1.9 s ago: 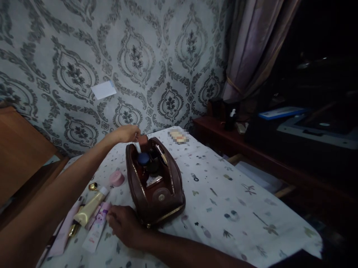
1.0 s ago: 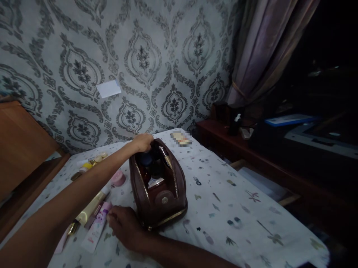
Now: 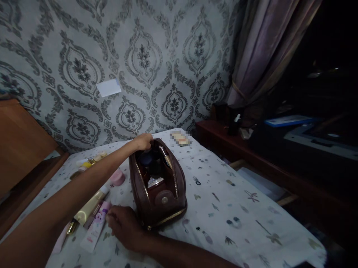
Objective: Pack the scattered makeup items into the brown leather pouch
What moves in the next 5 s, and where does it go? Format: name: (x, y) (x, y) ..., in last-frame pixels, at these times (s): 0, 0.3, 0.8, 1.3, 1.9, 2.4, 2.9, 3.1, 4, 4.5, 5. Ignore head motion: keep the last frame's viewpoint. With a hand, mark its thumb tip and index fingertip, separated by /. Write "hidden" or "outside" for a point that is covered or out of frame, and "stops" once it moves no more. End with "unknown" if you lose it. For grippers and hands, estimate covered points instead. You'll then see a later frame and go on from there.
small white cosmetic bottle: hidden (147, 147) (150, 148) (150, 149) (156, 147) stops
left hand: (148, 148)/(151, 147) (147, 144)/(149, 142) (147, 147)/(150, 145) (148, 147)/(150, 145) (146, 148)/(149, 144) (145, 141)/(148, 141) (141, 143)/(149, 144) (146, 145)/(156, 144) (144, 143)/(152, 142) (87, 180)/(94, 180) (90, 203)/(94, 196)

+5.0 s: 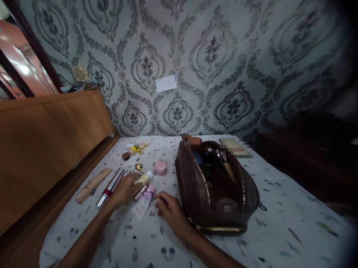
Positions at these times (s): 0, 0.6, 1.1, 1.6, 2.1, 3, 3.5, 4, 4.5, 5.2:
round pink jar: (161, 167) (161, 167) (161, 167) (161, 167) (162, 167) (170, 157) (178, 148) (213, 158) (210, 167) (207, 169)
left hand: (141, 183)/(142, 177) (145, 185)/(144, 180) (140, 181)/(142, 176) (140, 160)/(141, 160) (166, 170)/(165, 162) unknown

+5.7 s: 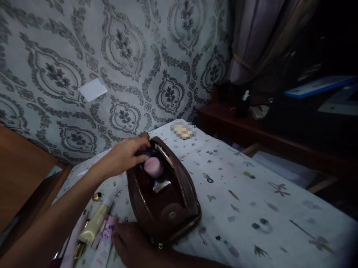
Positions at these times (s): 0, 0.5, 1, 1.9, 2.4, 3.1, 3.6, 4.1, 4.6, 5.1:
small brown jar with black lid: hidden hidden (79, 189) (83, 190) (79, 191) (71, 193) (71, 193) (70, 195) (48, 205) (52, 223)
small jar with yellow lid: (86, 178) (86, 178) (86, 178) (86, 178) (88, 179) (89, 188) (88, 192) stops
left hand: (147, 156)/(151, 150) (98, 163)/(100, 161) (80, 182)/(77, 180) (86, 175)/(84, 174) (91, 179)/(89, 171) (94, 192)/(93, 182) (71, 185)/(71, 182) (78, 190)/(75, 184) (54, 203)/(57, 198) (70, 223)/(66, 206)
right hand: (113, 241)/(114, 245) (115, 237)/(112, 245) (110, 238)/(112, 248) (111, 238)/(112, 247) (108, 238)/(112, 247) (105, 240)/(110, 248) (105, 241)/(110, 249) (104, 243)/(109, 251) (102, 244)/(108, 251) (102, 244)/(106, 247)

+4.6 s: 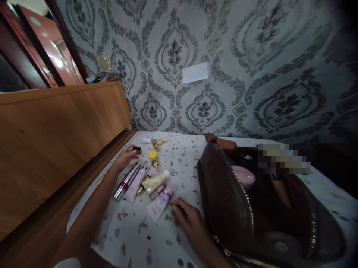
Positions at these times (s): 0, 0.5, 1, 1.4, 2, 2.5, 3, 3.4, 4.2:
small brown jar with black lid: (137, 150) (145, 165) (166, 183) (170, 188) (170, 191) (169, 195) (212, 198) (269, 203) hidden
left hand: (137, 151)/(136, 148) (147, 172)/(145, 159) (168, 189)/(169, 173) (168, 189)/(173, 178) (167, 186)/(175, 184) (166, 193)/(170, 180) unknown
right hand: (172, 206)/(171, 214) (172, 206)/(170, 210) (170, 190)/(169, 188) (175, 191)/(177, 190) (176, 192)/(171, 195) (178, 192)/(169, 197) (181, 191)/(170, 197) (177, 189)/(167, 198) (165, 201)/(165, 207)

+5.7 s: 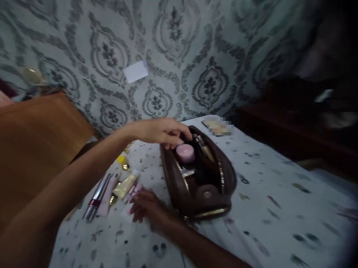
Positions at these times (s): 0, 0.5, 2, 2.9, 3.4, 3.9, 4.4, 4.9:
small jar with yellow lid: (121, 160) (121, 160) (138, 157) hidden hidden hidden hidden (189, 179)
left hand: (179, 143)/(189, 146) (116, 163)/(120, 153) (138, 163)/(139, 147) (187, 175)/(186, 172) (185, 177)/(185, 181) (186, 177)/(190, 181) (187, 177)/(191, 180) (188, 169)/(184, 175)
right hand: (131, 196)/(129, 203) (134, 189)/(131, 195) (133, 195)/(130, 193) (132, 196)/(129, 202) (130, 199)/(127, 204) stops

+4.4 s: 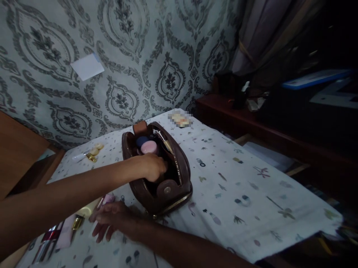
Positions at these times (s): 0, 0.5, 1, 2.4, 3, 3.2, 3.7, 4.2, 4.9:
small cream-colored jar: (100, 147) (100, 147) (100, 147) (101, 146) (102, 158) (100, 162) (102, 167) (99, 168) (98, 169)
left hand: (154, 174)/(159, 175) (150, 167)/(148, 174) unknown
right hand: (90, 218)/(93, 223) (90, 219)/(92, 224) (92, 217)/(90, 222) (99, 203)/(96, 210) (95, 207)/(93, 213) (95, 207)/(93, 213) (93, 210)/(92, 215) stops

